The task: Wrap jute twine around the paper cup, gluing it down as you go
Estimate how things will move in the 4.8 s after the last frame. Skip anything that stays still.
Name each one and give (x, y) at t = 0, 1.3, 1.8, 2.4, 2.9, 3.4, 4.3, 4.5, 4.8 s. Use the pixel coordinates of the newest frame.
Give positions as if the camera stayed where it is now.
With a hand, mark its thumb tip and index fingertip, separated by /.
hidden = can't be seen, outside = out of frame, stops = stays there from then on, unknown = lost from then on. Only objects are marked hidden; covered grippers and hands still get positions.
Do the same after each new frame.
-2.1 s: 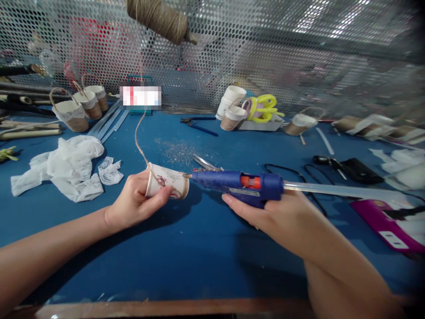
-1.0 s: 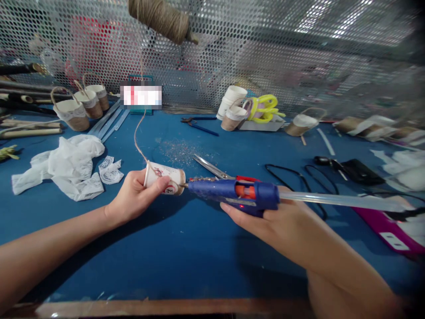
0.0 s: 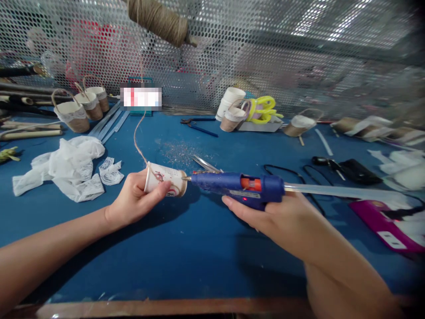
white printed paper cup: (166, 181) (171, 189) (175, 200) (175, 197) (176, 200) (176, 199) (174, 198) (174, 197) (171, 190)
blue hot glue gun: (243, 187) (228, 149) (238, 155) stops
jute twine strand: (135, 137) (137, 133) (142, 135) (184, 124) (180, 129) (176, 132) (171, 134) (171, 133) (161, 138)
left hand: (169, 184)/(171, 194) (173, 192)/(176, 202) (178, 202)/(167, 217) (181, 200)/(183, 207) (181, 206)/(172, 222) (179, 210)/(156, 224) (178, 206)/(161, 224) (177, 204)/(166, 219) (177, 197)/(177, 203)
right hand: (251, 197)/(220, 200) (227, 148)/(228, 148) (148, 172)/(145, 184) (197, 164)/(200, 166) (194, 166)/(198, 171) (189, 170)/(195, 178) (184, 177)/(189, 183) (182, 178)/(189, 185) (197, 157)/(201, 172)

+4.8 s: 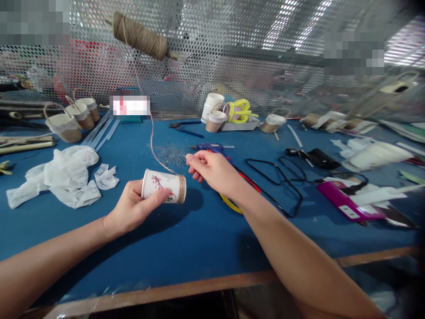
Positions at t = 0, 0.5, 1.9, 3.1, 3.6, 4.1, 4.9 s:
white printed paper cup: (164, 186) (161, 182) (170, 190) (179, 223) (170, 189) (168, 194) (162, 186)
jute twine strand: (152, 142) (151, 140) (155, 128) (132, 139) (136, 138) stops
left hand: (170, 191)/(170, 197) (166, 187)/(170, 187) (173, 191)/(175, 198) (184, 218)/(187, 229) (170, 184)/(173, 194) (170, 184)/(167, 199) (165, 177)/(167, 184)
right hand: (185, 156)/(189, 169) (174, 186)/(182, 187) (153, 118)/(158, 130) (165, 168)/(158, 172) (177, 165)/(163, 177) (176, 169)/(154, 181) (222, 136)/(223, 139)

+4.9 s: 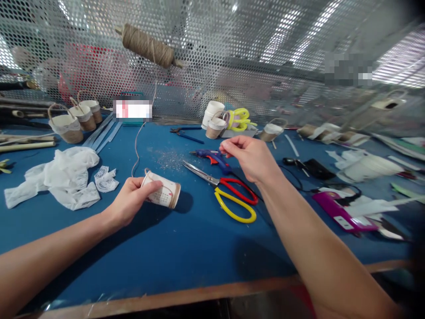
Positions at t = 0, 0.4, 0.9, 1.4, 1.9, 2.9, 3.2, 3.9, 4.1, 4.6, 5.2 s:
white printed paper cup: (162, 191) (160, 187) (160, 187) (160, 187) (160, 185) (156, 177) stops
blue hot glue gun: (214, 158) (214, 158) (214, 158) (214, 158) (208, 155) (214, 173) (210, 180) (209, 183) (210, 183) (209, 185) (209, 186)
left hand: (165, 182)/(167, 188) (161, 180)/(164, 186) (161, 179)/(165, 183) (162, 179)/(166, 184) (160, 177)/(164, 183) (156, 175)/(160, 186) (158, 176)/(162, 183) (156, 176)/(160, 187) (158, 178)/(161, 187) (157, 176)/(161, 184) (158, 174)/(164, 181)
right hand: (221, 143)/(223, 146) (205, 163)/(208, 167) (192, 178)/(193, 180) (189, 185)/(193, 188) (212, 151)/(215, 163) (202, 187)/(204, 193) (201, 196)/(202, 201) (205, 202)/(197, 194) (206, 200)/(196, 195) (215, 196)/(200, 196) (217, 196)/(199, 197)

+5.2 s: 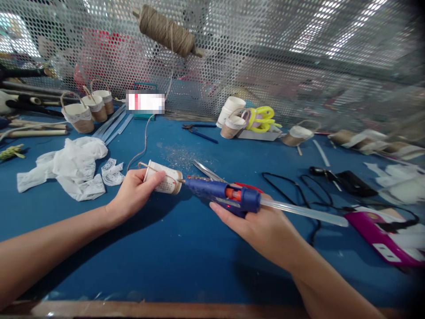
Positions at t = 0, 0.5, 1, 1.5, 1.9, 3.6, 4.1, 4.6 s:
blue hot glue gun: (225, 194) (226, 197) (226, 195) (233, 193) (234, 191) (231, 186) (237, 185) (238, 185)
left hand: (166, 173)/(172, 181) (166, 172)/(173, 180) (165, 171)/(171, 179) (165, 175)/(170, 185) (166, 178)/(171, 188) (169, 188)/(170, 203) (169, 188)/(172, 199) (168, 186)/(169, 200)
right hand: (232, 204)/(209, 202) (227, 205)/(211, 203) (233, 205)/(211, 203) (239, 205)/(214, 203) (236, 204)/(211, 201) (216, 196)/(225, 212) (217, 196)/(230, 210) (216, 197)/(226, 207)

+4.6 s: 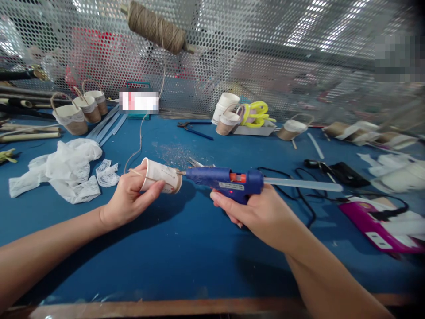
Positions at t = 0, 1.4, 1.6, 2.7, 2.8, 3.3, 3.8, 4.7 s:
white printed paper cup: (162, 177) (161, 177) (162, 178) (161, 178) (162, 179) (162, 181) (165, 185) (171, 197)
blue hot glue gun: (229, 181) (229, 184) (229, 183) (229, 184) (228, 183) (236, 154) (221, 152) hidden
jute twine strand: (141, 134) (140, 135) (140, 134) (139, 134) (139, 134) (137, 133) (136, 129) (153, 151)
left hand: (162, 185)/(163, 198) (162, 182)/(164, 197) (163, 184)/(166, 198) (161, 180)/(161, 196) (162, 183)/(159, 201) (162, 178)/(166, 187) (166, 182)/(171, 191) (173, 191)/(177, 199)
right hand: (209, 194)/(220, 203) (212, 195)/(221, 209) (211, 194)/(222, 206) (212, 195)/(222, 210) (213, 194)/(220, 207) (223, 161)/(227, 164) (218, 147)/(218, 145) (186, 162)/(194, 165)

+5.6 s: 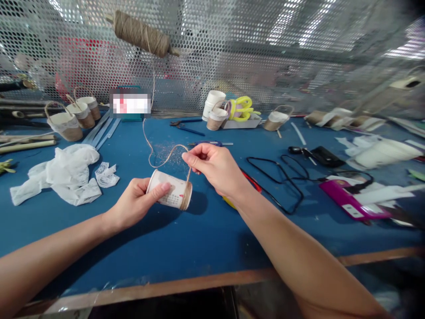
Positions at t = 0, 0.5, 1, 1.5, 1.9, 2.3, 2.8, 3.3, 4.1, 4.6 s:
white printed paper cup: (170, 190) (170, 189) (169, 187) (167, 186) (166, 184) (156, 175) (155, 174) (157, 176) (166, 178) (170, 186)
jute twine strand: (151, 149) (150, 147) (150, 146) (149, 146) (149, 145) (144, 136) (141, 135) (141, 136) (144, 137) (145, 138)
left hand: (172, 185)/(175, 194) (171, 186)/(176, 193) (168, 185)/(173, 194) (164, 179)/(173, 184) (164, 176)/(171, 182) (153, 158)/(161, 168) (152, 158)/(161, 167) (159, 163)/(164, 171) (166, 175)/(173, 176) (172, 193)/(175, 199)
right hand: (180, 156)/(189, 159) (178, 159)/(185, 164) (174, 163)/(181, 168) (172, 165)/(179, 171) (172, 164)/(178, 172) (181, 160)/(183, 164) (179, 168)/(181, 172) (180, 182)/(184, 183) (181, 173)/(187, 180) (187, 162)/(181, 169)

